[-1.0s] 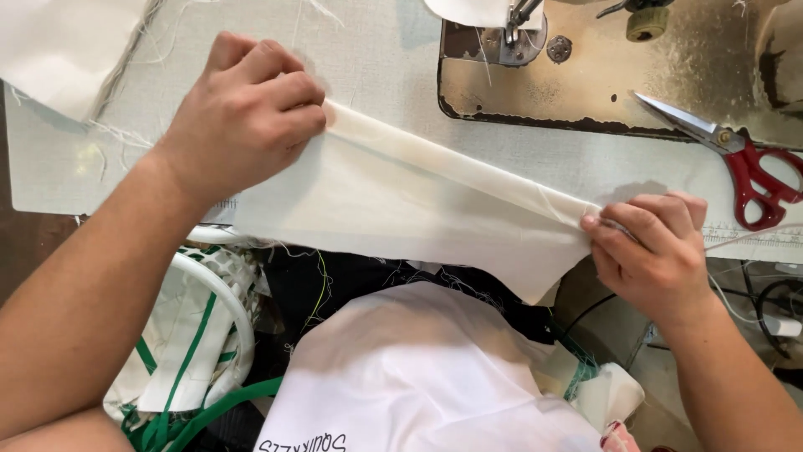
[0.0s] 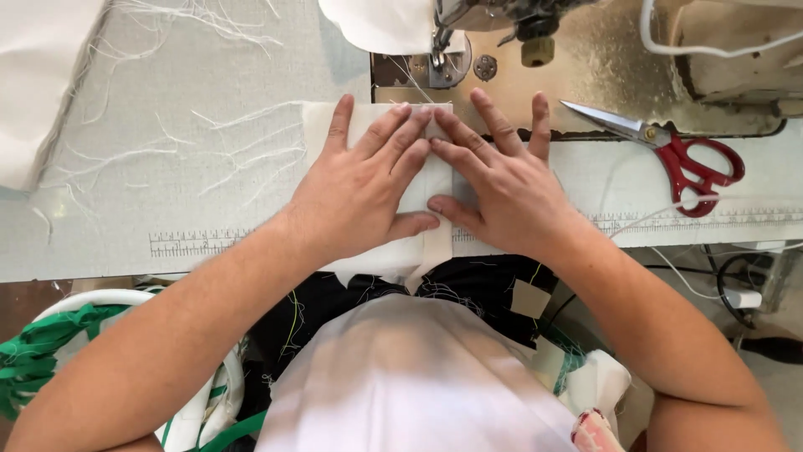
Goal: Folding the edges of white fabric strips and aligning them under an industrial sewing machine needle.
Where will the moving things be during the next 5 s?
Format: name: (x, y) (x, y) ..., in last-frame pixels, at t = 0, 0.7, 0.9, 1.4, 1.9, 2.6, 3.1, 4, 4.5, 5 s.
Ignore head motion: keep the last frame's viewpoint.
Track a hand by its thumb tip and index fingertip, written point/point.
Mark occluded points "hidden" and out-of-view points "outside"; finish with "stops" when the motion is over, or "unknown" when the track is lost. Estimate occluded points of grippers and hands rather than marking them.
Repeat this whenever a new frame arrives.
white fabric strip with folded edge: (379, 188) (387, 173) (390, 178) (398, 190) (401, 222) (403, 159) (402, 142) (397, 77) (404, 33) (388, 6)
left hand: (443, 216)/(432, 136) (446, 163)/(438, 77) (452, 158)/(443, 69) (435, 314)/(419, 298) (441, 290)/(428, 272) (453, 212)/(447, 141) (447, 229)/(435, 168) (441, 176)/(427, 102) (439, 104)/(433, 7) (308, 5)/(278, 4)
right hand: (427, 202)/(430, 132) (436, 145)/(443, 76) (437, 136)/(440, 60) (484, 279)/(479, 272) (460, 326)/(439, 317) (474, 288)/(454, 274) (467, 262)/(456, 256) (475, 206)/(449, 185) (475, 134)/(446, 119) (490, 199)/(466, 159)

